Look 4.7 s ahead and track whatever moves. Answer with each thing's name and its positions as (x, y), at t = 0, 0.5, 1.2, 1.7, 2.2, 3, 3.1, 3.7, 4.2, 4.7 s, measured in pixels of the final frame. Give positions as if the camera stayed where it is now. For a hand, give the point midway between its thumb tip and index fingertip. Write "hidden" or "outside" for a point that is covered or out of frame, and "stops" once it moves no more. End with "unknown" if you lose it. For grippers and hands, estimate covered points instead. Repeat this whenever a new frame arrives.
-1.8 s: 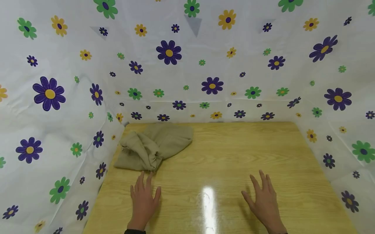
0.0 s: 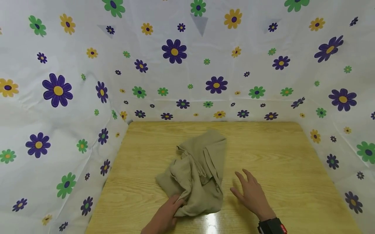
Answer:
khaki trousers: (196, 173) (197, 175) (205, 175) (203, 180) (200, 180) (215, 181) stops
left hand: (177, 203) (181, 185) (146, 172) (131, 174) (119, 175) (106, 181) (106, 180) (120, 177) (137, 179) (132, 172)
right hand: (224, 176) (208, 171) (250, 168) (225, 170) (220, 161) unknown

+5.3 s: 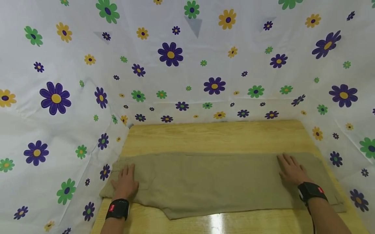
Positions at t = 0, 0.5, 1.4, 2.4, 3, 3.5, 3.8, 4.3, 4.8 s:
khaki trousers: (218, 183) (218, 183) (217, 185) (217, 185) (217, 176) (217, 168) (217, 168) (217, 173) (218, 180)
left hand: (133, 169) (135, 161) (120, 179) (129, 193) (142, 180) (138, 178) (135, 181) (124, 196) unknown
right hand: (267, 161) (266, 159) (272, 162) (279, 190) (266, 173) (272, 184) (285, 188) (305, 196) (302, 204)

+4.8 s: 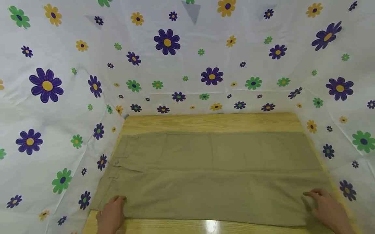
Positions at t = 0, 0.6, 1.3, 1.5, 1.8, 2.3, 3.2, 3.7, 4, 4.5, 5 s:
right hand: (294, 194) (259, 163) unknown

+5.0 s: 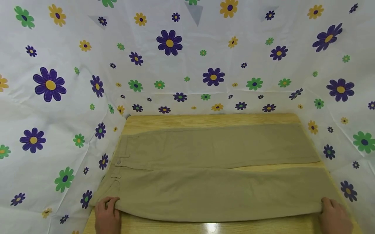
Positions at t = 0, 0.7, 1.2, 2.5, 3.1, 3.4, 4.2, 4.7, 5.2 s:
khaki trousers: (214, 170) (213, 168) (214, 160) (210, 151) (209, 151) (210, 151) (210, 153) stops
left hand: (115, 199) (108, 191) (103, 165) (111, 130) (126, 135) (132, 146) (137, 152) (136, 152) (129, 152)
right hand: (308, 201) (313, 192) (319, 162) unknown

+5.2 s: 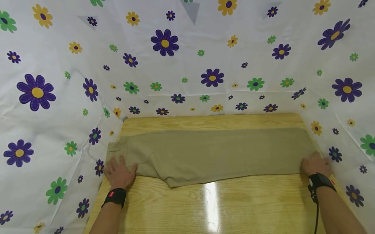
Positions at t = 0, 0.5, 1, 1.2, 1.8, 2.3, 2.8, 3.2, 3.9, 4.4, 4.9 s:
khaki trousers: (210, 156) (210, 156) (210, 155) (208, 156) (190, 158) (186, 157) stops
right hand: (298, 155) (303, 160) (296, 139) (287, 128) (233, 119) (202, 131) (189, 156) (186, 153) (187, 162) stops

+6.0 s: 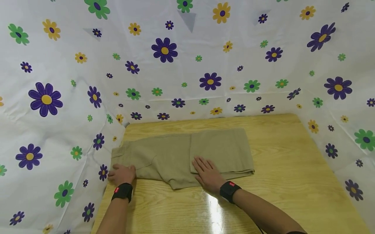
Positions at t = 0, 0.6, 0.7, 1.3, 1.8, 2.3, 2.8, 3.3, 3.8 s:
khaki trousers: (186, 159) (186, 160) (186, 160) (190, 159) (203, 158) (206, 157) stops
left hand: (121, 163) (119, 161) (119, 160) (128, 140) (161, 134) (187, 144) (193, 157) (193, 161) (181, 159)

